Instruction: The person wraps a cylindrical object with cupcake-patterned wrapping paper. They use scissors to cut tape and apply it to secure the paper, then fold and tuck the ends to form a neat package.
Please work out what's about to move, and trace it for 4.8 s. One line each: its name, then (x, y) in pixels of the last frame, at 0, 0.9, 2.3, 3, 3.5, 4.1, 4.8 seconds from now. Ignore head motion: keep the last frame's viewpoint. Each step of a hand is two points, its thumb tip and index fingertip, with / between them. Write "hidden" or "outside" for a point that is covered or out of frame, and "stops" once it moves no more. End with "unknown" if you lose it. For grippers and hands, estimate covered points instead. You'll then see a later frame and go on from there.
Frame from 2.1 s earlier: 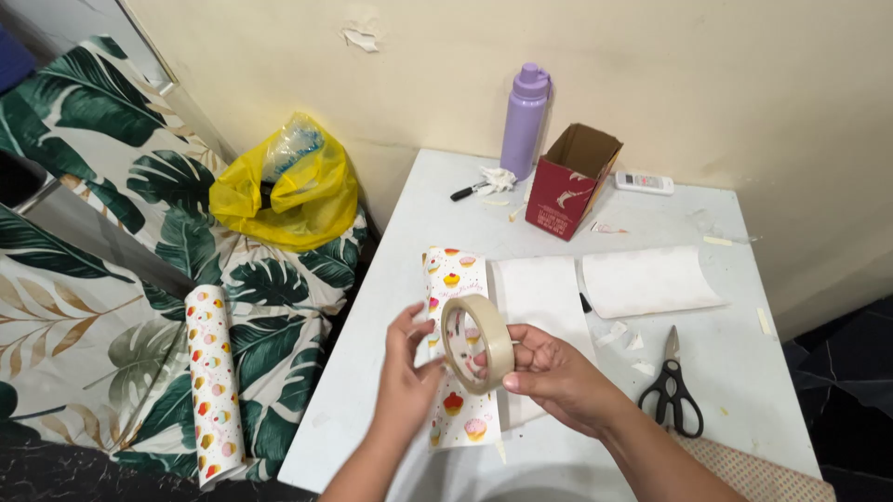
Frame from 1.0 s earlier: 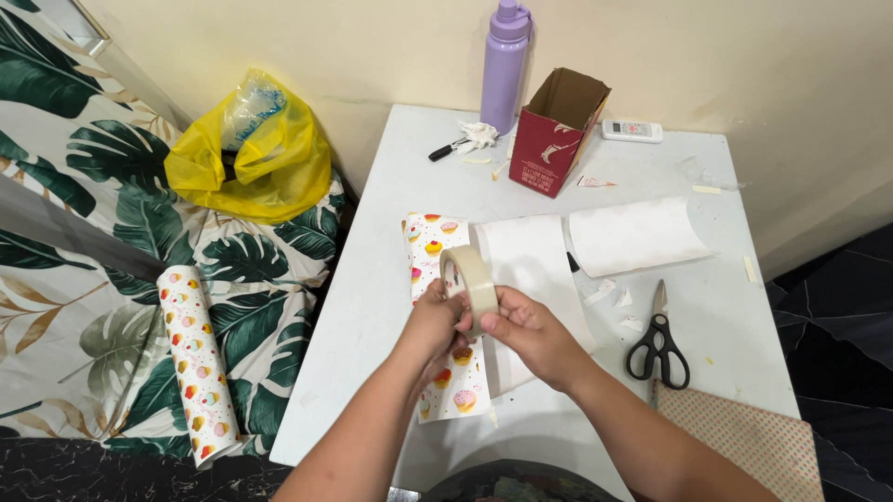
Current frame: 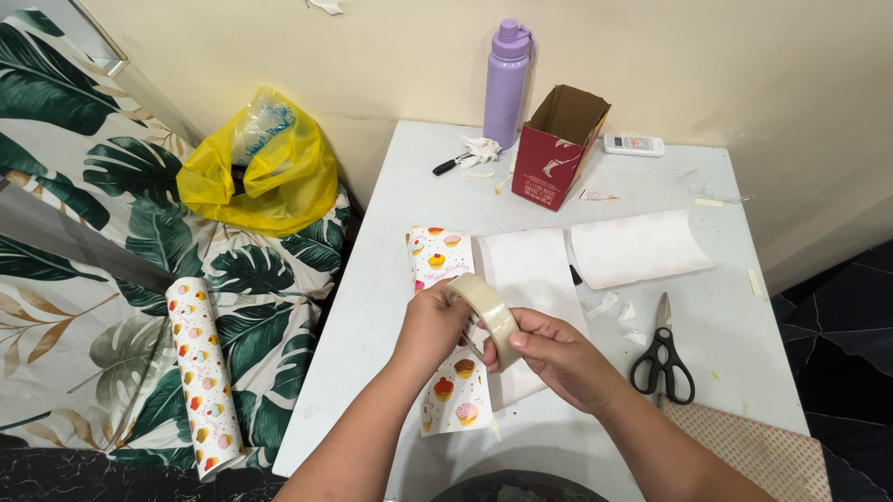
roll of clear tape: (481, 321) (480, 322) (477, 320) (473, 320) (474, 321) (491, 313) (462, 303)
left hand: (468, 298)/(478, 294) (468, 296)/(476, 295) (461, 295)/(469, 300) (460, 293)/(466, 301) (457, 296)/(467, 300) (504, 365)/(491, 341) (487, 353)/(474, 343)
right hand: (516, 336)/(485, 332) (514, 332)/(479, 320) (513, 344)/(476, 322) (510, 343)/(479, 324) (515, 337)/(479, 323) (529, 313)/(484, 294) (511, 300)/(506, 290)

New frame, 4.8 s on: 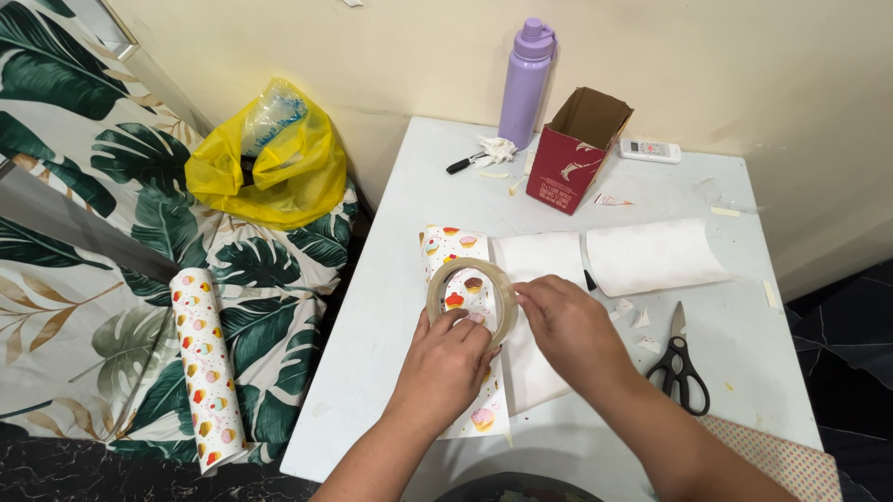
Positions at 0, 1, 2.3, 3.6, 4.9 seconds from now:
roll of clear tape: (470, 301) (472, 315) outside outside outside
black-handled scissors: (678, 360) (678, 360) (678, 360) (711, 331) outside
left hand: (495, 352)/(481, 341) (499, 360)/(469, 367) outside outside outside
right hand: (521, 300)/(516, 289) (517, 295)/(523, 292) (362, 451)/(372, 447) (706, 371)/(744, 365) outside

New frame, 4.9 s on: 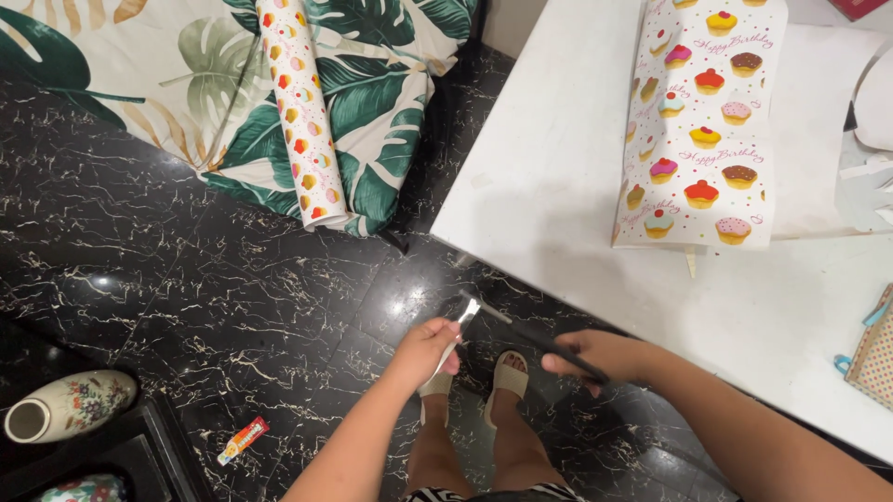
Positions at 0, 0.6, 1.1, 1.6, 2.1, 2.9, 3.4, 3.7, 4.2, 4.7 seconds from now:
roll of clear tape: (445, 353) (476, 348) (494, 349) (469, 369) (473, 368) (470, 375) (466, 376) (455, 379) (498, 369) (516, 368)
black-handled scissors: (537, 339) (587, 239) (588, 233) (588, 233) (588, 233) (596, 353) (576, 340) (591, 342) (631, 242) (631, 242)
left hand: (456, 325)/(460, 342) (485, 325)/(489, 342) (504, 318)/(510, 333) (485, 338)/(490, 344) (484, 340)/(492, 345) (480, 335)/(490, 353) (477, 338)/(486, 356) (469, 352)/(474, 369) (514, 337)/(521, 352) (528, 360)/(523, 320)
right hand: (543, 363)/(563, 374) (594, 273)/(624, 246) (526, 288)/(528, 286) (522, 256)/(528, 258) (579, 236)/(593, 227) (614, 388)/(619, 373) (582, 362)/(594, 359) (619, 383)/(621, 363) (572, 310)/(571, 290) (549, 300)/(549, 301)

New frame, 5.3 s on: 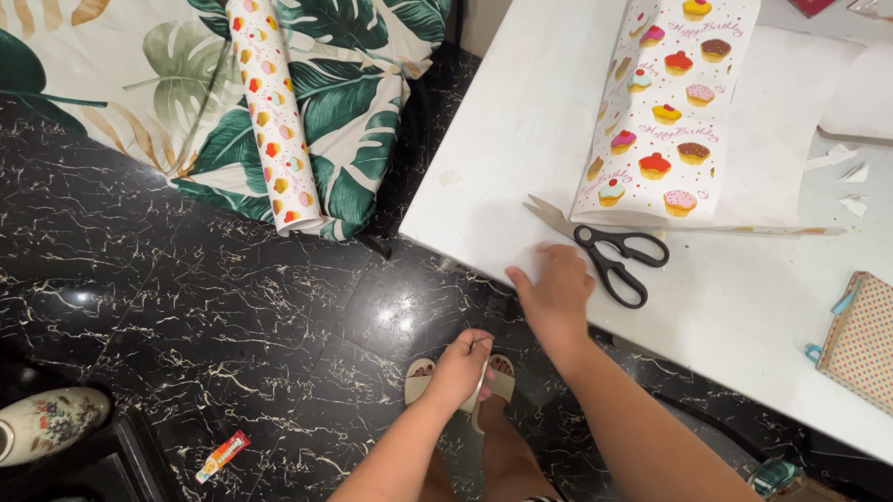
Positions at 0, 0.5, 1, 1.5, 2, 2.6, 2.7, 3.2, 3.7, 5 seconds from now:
roll of clear tape: (474, 382) (474, 382) (472, 378) (473, 380) (463, 398) (519, 365) (522, 366) (491, 384) (497, 388) (487, 402)
black-handled scissors: (599, 244) (599, 247) (615, 359) (561, 360) (631, 307) (644, 256) (644, 256) (644, 256) (644, 256) (594, 373)
left hand: (487, 341)/(493, 340) (485, 341)/(495, 353) (482, 335)/(493, 350) (482, 335)/(493, 351) (476, 359)/(485, 375) (534, 333)/(543, 347) (537, 351)/(551, 339) (515, 338)/(506, 347) (512, 351)/(515, 344) (496, 365)/(507, 382)
right hand: (510, 270)/(539, 249) (621, 289)/(635, 249) (626, 394)/(632, 373) (574, 384)/(586, 375) (636, 345)/(654, 329) (545, 325)/(547, 323) (550, 322)/(554, 321) (539, 289)/(542, 290) (533, 278)/(571, 253) (600, 400)/(610, 396)

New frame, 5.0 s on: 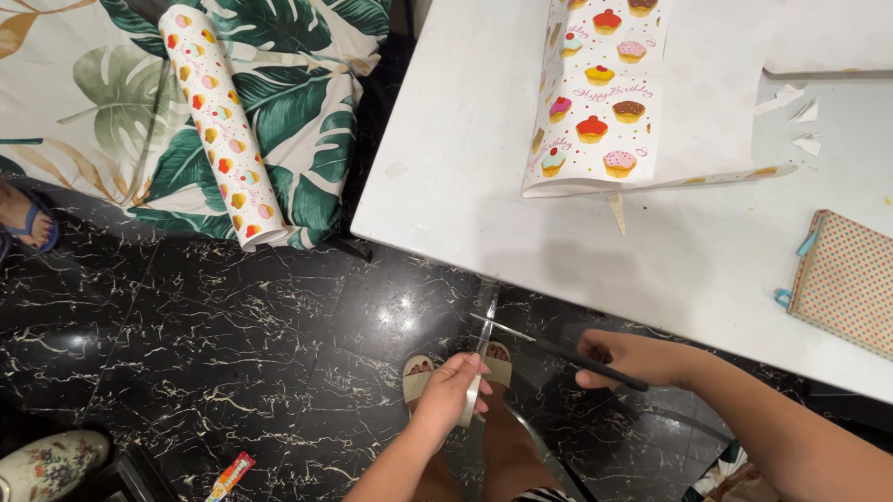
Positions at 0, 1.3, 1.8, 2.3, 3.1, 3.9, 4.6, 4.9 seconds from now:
roll of clear tape: (469, 395) (505, 357) (495, 393) (491, 397) (491, 395) (479, 405) (473, 235) (456, 105)
black-handled scissors: (561, 351) (647, 233) (647, 233) (647, 233) (655, 295) (582, 368) (760, 289) (774, 235)
left hand: (473, 356)/(487, 372) (521, 354)/(532, 355) (503, 345)/(508, 361) (503, 350)/(500, 362) (495, 353)/(510, 365) (490, 366)/(499, 378) (470, 240)/(465, 186) (465, 154)/(472, 104)
right hand: (575, 378)/(590, 372) (548, 315)/(551, 313) (531, 281)/(535, 282) (620, 244)/(632, 226) (662, 336)/(666, 287) (592, 397)/(585, 376) (705, 317)/(728, 317) (711, 266)/(759, 267)

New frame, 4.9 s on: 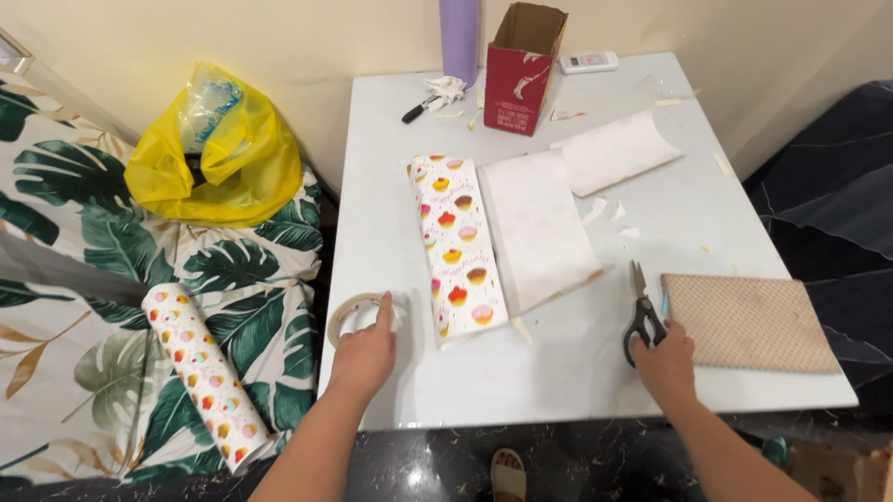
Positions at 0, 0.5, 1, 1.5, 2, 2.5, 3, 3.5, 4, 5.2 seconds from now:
roll of clear tape: (360, 322) (383, 297) stops
black-handled scissors: (643, 312) (635, 297) (630, 317) stops
cupcake-patterned paper package: (463, 244) (463, 244) (463, 244) (463, 244) (463, 244) (463, 244) (463, 244) (460, 277) (468, 271) (471, 283)
strip of clear tape: hidden hidden hidden hidden (494, 421) (505, 449) (575, 396) (606, 282) (491, 219) (487, 240)
left hand: (390, 341)/(382, 299) (393, 322)/(402, 288) (387, 353)/(379, 307) outside outside outside/(307, 474) (357, 410)/(350, 375) (451, 258)/(450, 234) (481, 258)/(473, 219) unknown
right hand: (633, 337)/(670, 322) (650, 324)/(661, 305) (574, 443)/(566, 440) (498, 426)/(498, 395) (499, 424)/(497, 421) (512, 457)/(511, 458) (589, 395)/(582, 403) (617, 281)/(623, 301) (493, 212)/(505, 229) (489, 241)/(513, 241)

